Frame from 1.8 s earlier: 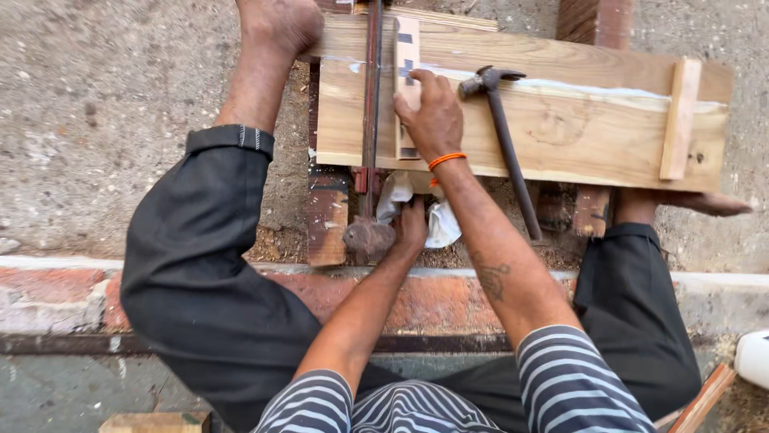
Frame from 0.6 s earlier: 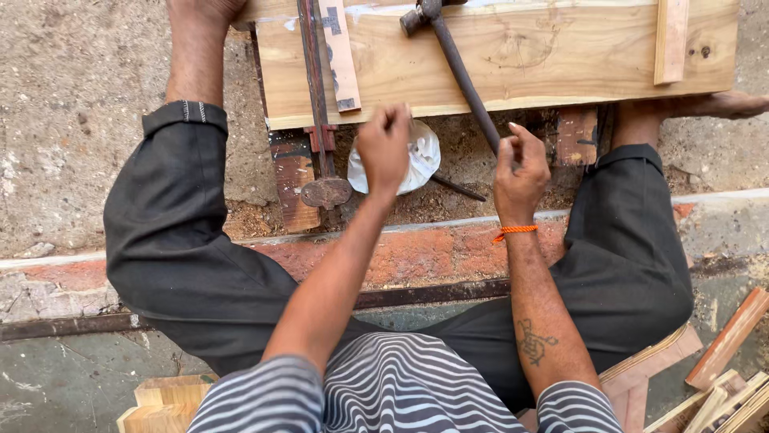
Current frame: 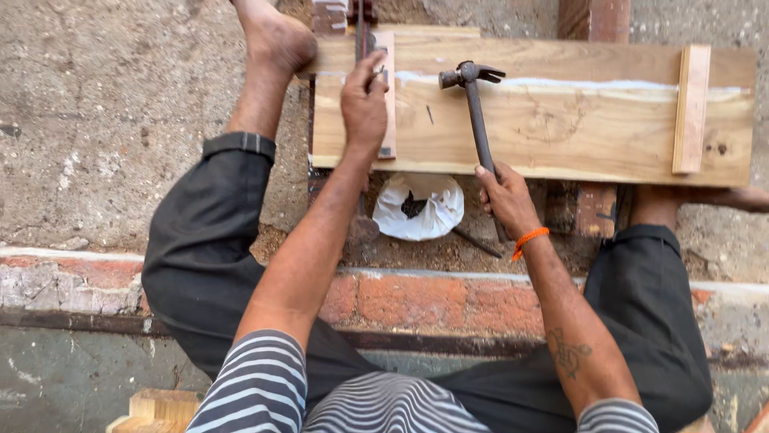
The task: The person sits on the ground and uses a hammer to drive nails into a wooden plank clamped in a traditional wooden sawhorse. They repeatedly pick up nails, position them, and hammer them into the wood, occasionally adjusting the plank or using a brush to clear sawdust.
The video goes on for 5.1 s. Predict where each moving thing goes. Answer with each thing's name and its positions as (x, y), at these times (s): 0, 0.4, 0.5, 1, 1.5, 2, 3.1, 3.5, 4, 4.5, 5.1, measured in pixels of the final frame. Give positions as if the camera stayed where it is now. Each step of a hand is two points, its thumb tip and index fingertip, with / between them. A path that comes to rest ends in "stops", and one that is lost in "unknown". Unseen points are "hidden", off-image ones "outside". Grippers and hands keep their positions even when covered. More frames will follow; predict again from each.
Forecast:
claw hammer: (479, 135) (459, 72) (442, 75) (416, 67) (437, 46) (427, 26) (411, 83) (430, 72) (417, 89) (434, 93) (496, 178)
small dark nail: (380, 71) (381, 56) (376, 57) (369, 51) (371, 52) (371, 52) hidden hidden hidden hidden hidden
left hand: (382, 81)/(382, 61) (386, 56)/(381, 44) (381, 59)/(372, 41) (375, 57)/(352, 28) (390, 115)/(381, 86) (389, 123)/(384, 96) (388, 132)/(384, 102) (386, 139)/(384, 108) (385, 144)/(381, 111) (389, 131)/(381, 95) (409, 118)/(413, 99)
right hand: (478, 171)/(478, 176) (456, 115)/(461, 105) (447, 109)/(454, 88) (426, 95)/(429, 58) (443, 91)/(458, 46) (429, 84)/(439, 35) (429, 105)/(420, 69) (438, 108)/(438, 72) (430, 114)/(433, 77) (444, 134)/(451, 99) (488, 202)/(505, 175)

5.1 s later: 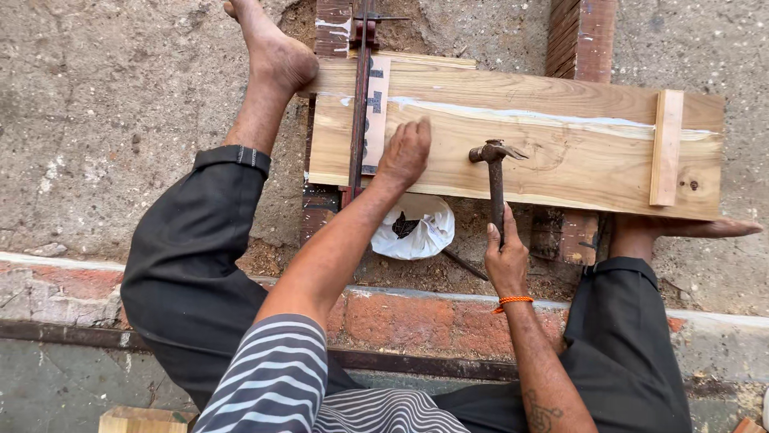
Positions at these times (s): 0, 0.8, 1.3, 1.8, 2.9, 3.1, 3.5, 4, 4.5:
claw hammer: (497, 202) (473, 119) (469, 64) (662, 37) (527, 80) (426, 93) (436, 117) (480, 190) (456, 178)
small dark nail: hidden hidden hidden hidden hidden (409, 249) (426, 273) (388, 152) (374, 153)
left hand: (415, 138)/(421, 120) (378, 91)/(372, 88) outside/(211, 18) outside/(204, 16) outside outside (433, 256)/(429, 237) (392, 158)/(388, 140) (376, 157)/(358, 131)
right hand: (490, 225)/(507, 200) (472, 159)/(492, 117) (470, 138)/(499, 97) (466, 117)/(474, 71) (444, 130)/(459, 84) (432, 129)/(438, 93) (444, 152)/(451, 117) (476, 220)/(483, 199) (457, 216)/(473, 176)

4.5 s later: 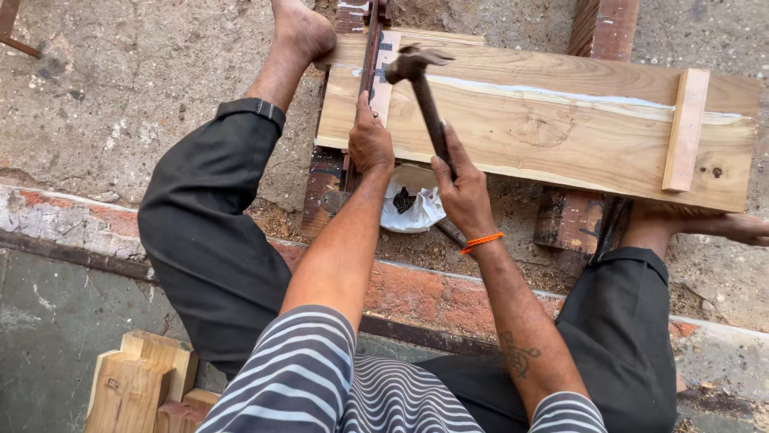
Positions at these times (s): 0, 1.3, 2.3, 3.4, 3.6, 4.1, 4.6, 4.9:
claw hammer: (433, 124) (510, 78) (445, 99) (470, 95) (444, 86) (423, 67) outside (410, 76)
small dark nail: hidden hidden (404, 225) (395, 78) (385, 83) (384, 82) hidden hidden
left hand: (376, 120)/(360, 93) (336, 43)/(327, 21) (411, 228)/(415, 221) (393, 80)/(390, 73) (387, 83)/(384, 80) (387, 81)/(384, 78) (386, 141)/(390, 137) (365, 194)/(344, 179)
right hand: (433, 162)/(449, 124) (485, 145)/(469, 142) (438, 147)/(453, 115) (466, 138)/(480, 109) (445, 122)/(456, 89) (433, 102)/(441, 70) (501, 88)/(491, 84) (418, 109)/(420, 78)

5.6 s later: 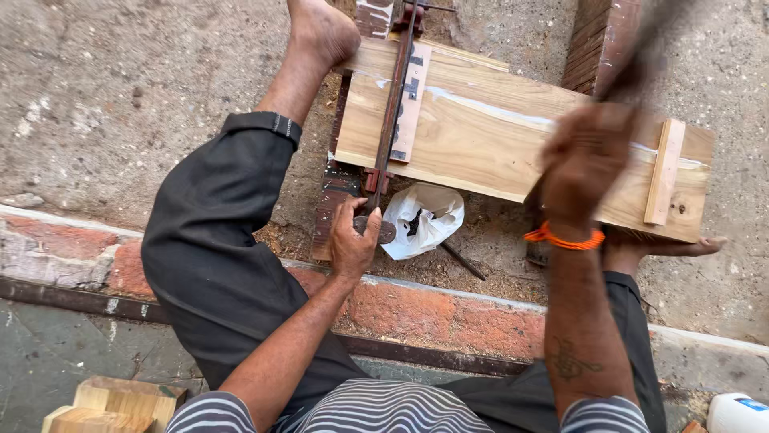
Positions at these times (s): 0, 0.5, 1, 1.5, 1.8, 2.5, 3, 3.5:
claw hammer: (631, 78) (553, 82) (470, 113) (485, 217) (496, 241) (485, 246) stops
dark metal rod: (463, 261) (463, 261) (463, 261) (463, 261) (460, 265) (448, 277) (419, 271) (427, 263)
left hand: (377, 212)/(364, 203) (369, 218)/(356, 209) (375, 224)/(362, 215) (428, 279)/(430, 268) (434, 263)/(456, 253) (425, 277)/(438, 267) (399, 264)/(403, 262) (424, 281)/(431, 263)
right hand: (579, 137)/(609, 96) (526, 130)/(553, 99) (461, 166)/(479, 134) (486, 246)/(494, 222) (501, 265)/(501, 245) (456, 278)/(448, 275) (445, 248)/(433, 251) (470, 218)/(450, 195)

